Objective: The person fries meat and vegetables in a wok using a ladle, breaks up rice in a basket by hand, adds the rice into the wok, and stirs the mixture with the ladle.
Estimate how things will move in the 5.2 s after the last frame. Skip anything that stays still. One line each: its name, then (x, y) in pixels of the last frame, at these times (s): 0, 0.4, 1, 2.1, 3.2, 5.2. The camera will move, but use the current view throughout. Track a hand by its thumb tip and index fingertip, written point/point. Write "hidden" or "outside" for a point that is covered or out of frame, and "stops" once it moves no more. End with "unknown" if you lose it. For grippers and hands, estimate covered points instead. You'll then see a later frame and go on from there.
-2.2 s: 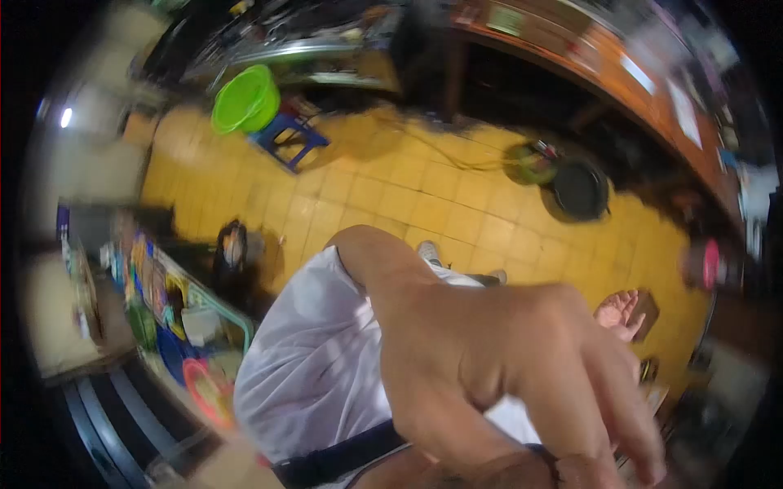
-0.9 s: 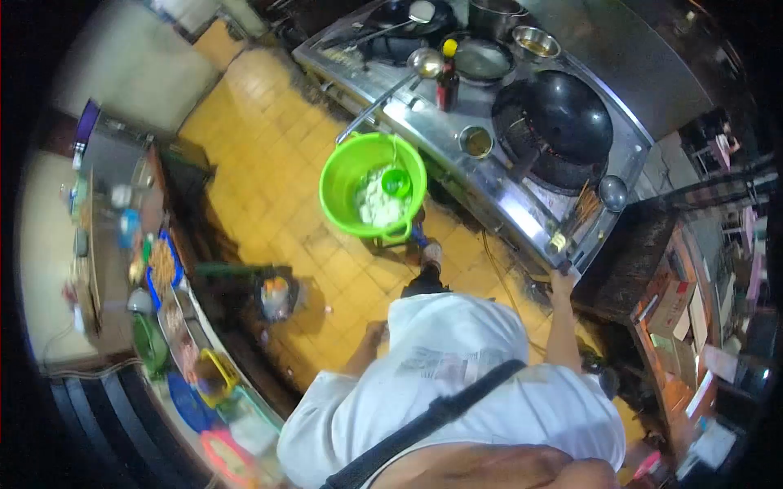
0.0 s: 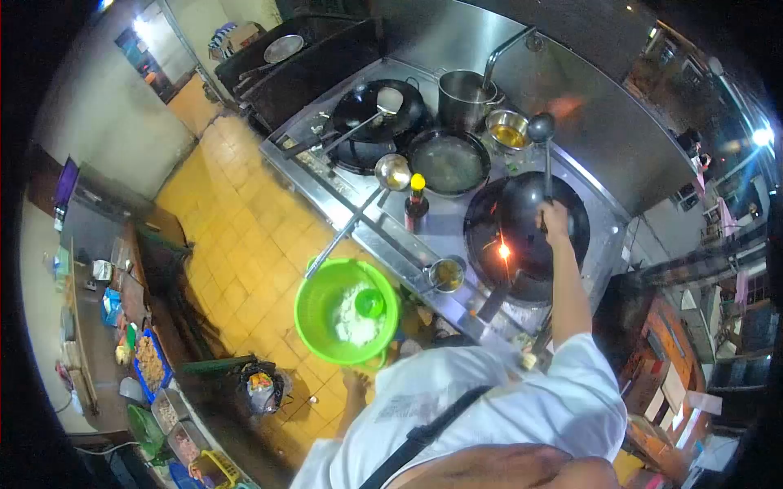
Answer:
dark long-handled wok ladle: (543, 134) (512, 133) (544, 167) (549, 205) (556, 229) hidden
left hand: (341, 364)/(356, 367) (344, 384)/(359, 386) (339, 335)/(350, 340) (331, 369)/(342, 370) (346, 385)/(353, 392) outside
right hand: (541, 203)/(541, 203) (512, 166)/(511, 170) (552, 256)/(553, 257) (547, 301)/(547, 298) (547, 318)/(550, 311) outside

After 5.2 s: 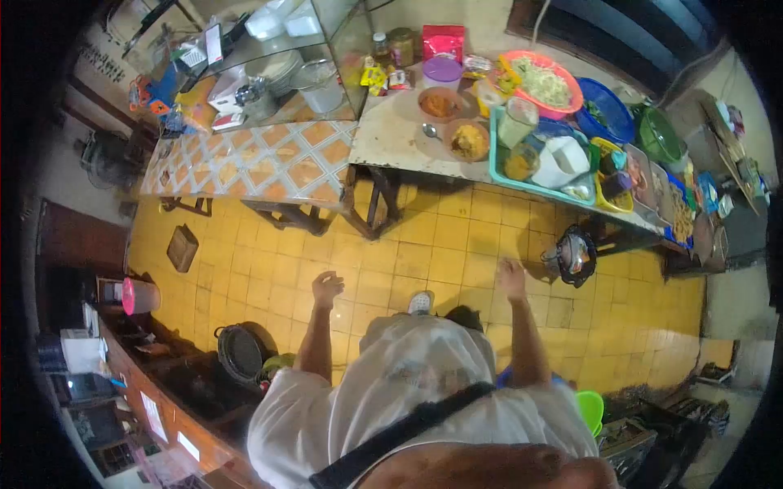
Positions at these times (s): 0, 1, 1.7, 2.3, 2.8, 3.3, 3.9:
metal spoon: (471, 142) (473, 133) (469, 142) (526, 182) (576, 488) outside (625, 369)
left hand: (331, 272)/(336, 270) (460, 155)/(447, 143) (393, 218)/(389, 217) (377, 302)/(375, 305) (458, 272)/(456, 280) (538, 378)/(539, 372) (568, 334)/(565, 332)
right hand: (510, 258)/(506, 256) (483, 137)/(483, 139) (474, 147)/(476, 146) (534, 186)/(529, 182) (570, 486)/(572, 484) outside (612, 388)/(608, 383)

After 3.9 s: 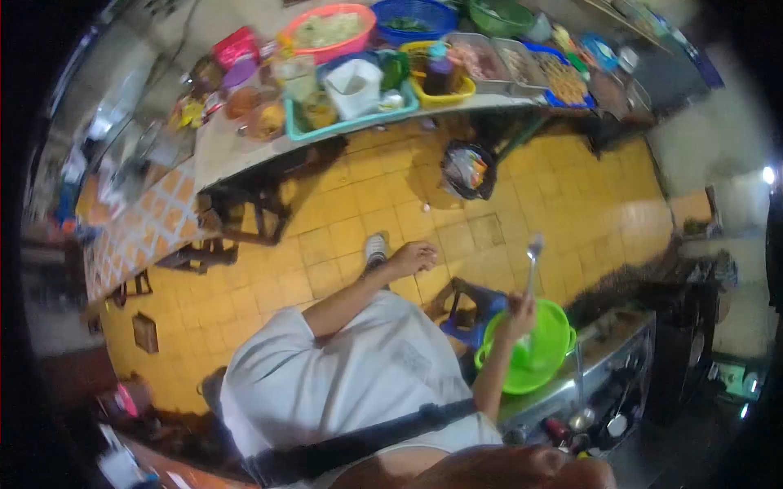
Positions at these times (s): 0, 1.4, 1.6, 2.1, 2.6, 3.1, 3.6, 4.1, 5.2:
handful of pink meat pieces: hidden (470, 73) (475, 73) (489, 61) (531, 259) (476, 484) (486, 488) stops
steel mug: (513, 439) (513, 439) (513, 439) (513, 439) (513, 439) (513, 439) (513, 439) (513, 439) (520, 477)
left hand: (435, 252)/(436, 252) (303, 218)/(314, 219) (321, 217)/(329, 223) (331, 182)/(336, 190) (340, 191)/(335, 195) (413, 221)/(412, 223) (458, 322)/(455, 321) (522, 410)/(524, 407) (526, 476)/(534, 481)
right hand: (528, 294)/(519, 290) (468, 74)/(471, 67) (474, 70)/(475, 70) (491, 54)/(491, 53) (545, 256)/(551, 253) outside/(485, 488) outside (459, 486)/(458, 488) outside

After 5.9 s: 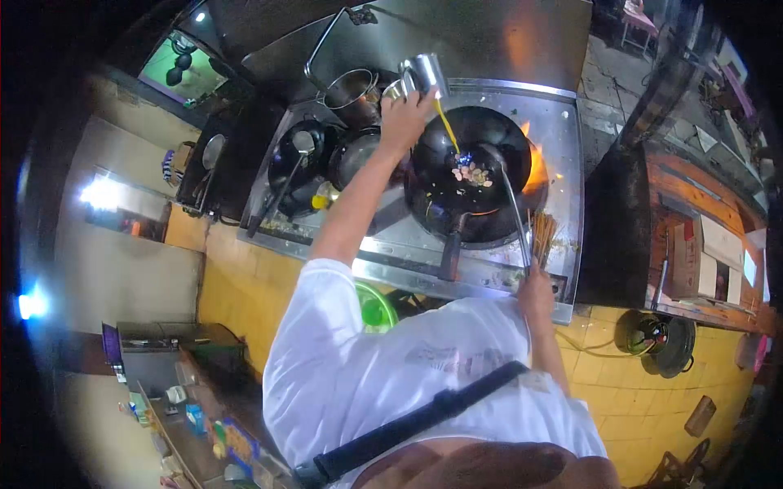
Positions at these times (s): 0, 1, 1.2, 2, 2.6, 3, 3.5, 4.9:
dark long-handled wok ladle: (497, 160) (470, 179) (478, 158) hidden hidden hidden hidden hidden
steel mug: (422, 77) (407, 254) stops
left hand: (420, 105)/(436, 85) (397, 261)/(395, 251) (387, 265)/(381, 255) outside outside outside outside outside
right hand: (529, 275)/(535, 255) (527, 245)/(529, 226) (512, 247)/(523, 233) (277, 383)/(267, 369) outside outside outside outside

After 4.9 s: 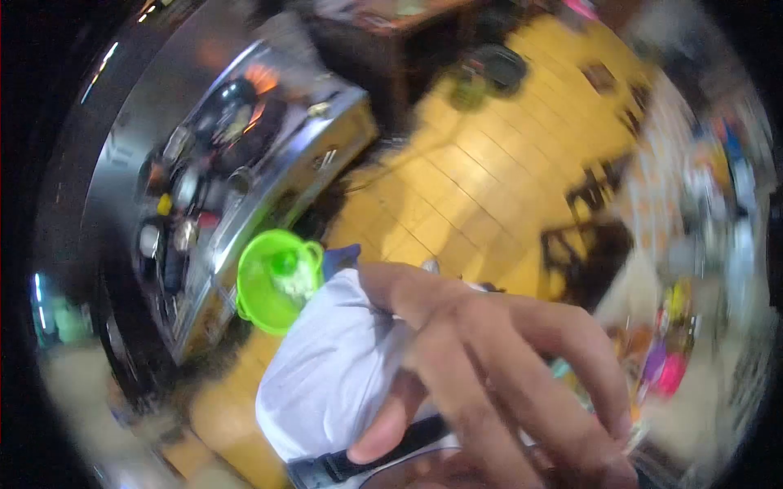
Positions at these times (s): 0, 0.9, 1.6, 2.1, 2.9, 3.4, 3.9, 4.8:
dark long-handled wok ladle: hidden (232, 118) (232, 118) (232, 118) (208, 103) (221, 106) (206, 126) (211, 163)
handful of shredded cabbage: hidden (226, 38) (214, 114) (213, 134) (213, 134) (213, 134) (213, 134) hidden
left hand: (446, 480)/outside (388, 307)/(396, 305) (331, 266)/(333, 264) (356, 290)/(359, 287) (312, 303)/(320, 304) (316, 307)/(320, 306) (314, 288)/(319, 287) (318, 290)/(323, 306)
right hand: (629, 407)/(636, 408) (230, 49)/(225, 42) (219, 107)/(208, 100) (254, 105)/(255, 102) (260, 97)/(254, 90) (263, 96)/(266, 93) (250, 90)/(253, 91) (260, 258)/(255, 267)

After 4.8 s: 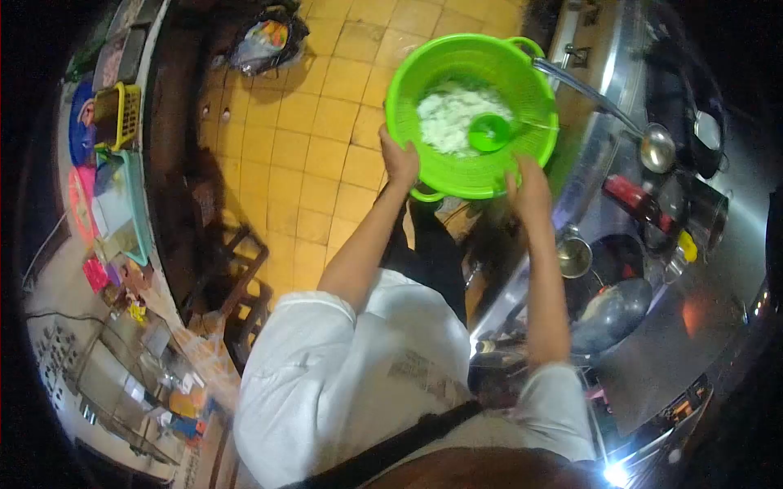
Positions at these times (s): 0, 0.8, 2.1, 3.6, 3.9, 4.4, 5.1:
small green plastic bowl: (489, 132) (489, 132) (489, 132) (464, 157) (491, 138) (506, 151) (513, 153)
left hand: (407, 138)/(389, 121) (412, 143)/(392, 124) (411, 144)/(393, 128) (414, 141)/(397, 123) (421, 127)/(416, 107) (461, 119)/(460, 120) (465, 123)/(463, 124)
right hand: (512, 170)/(518, 152) (466, 103)/(471, 91) (482, 98)/(477, 94) (482, 135)/(485, 127) (503, 143)/(509, 123) (514, 164)/(532, 143) (523, 167)/(543, 152)

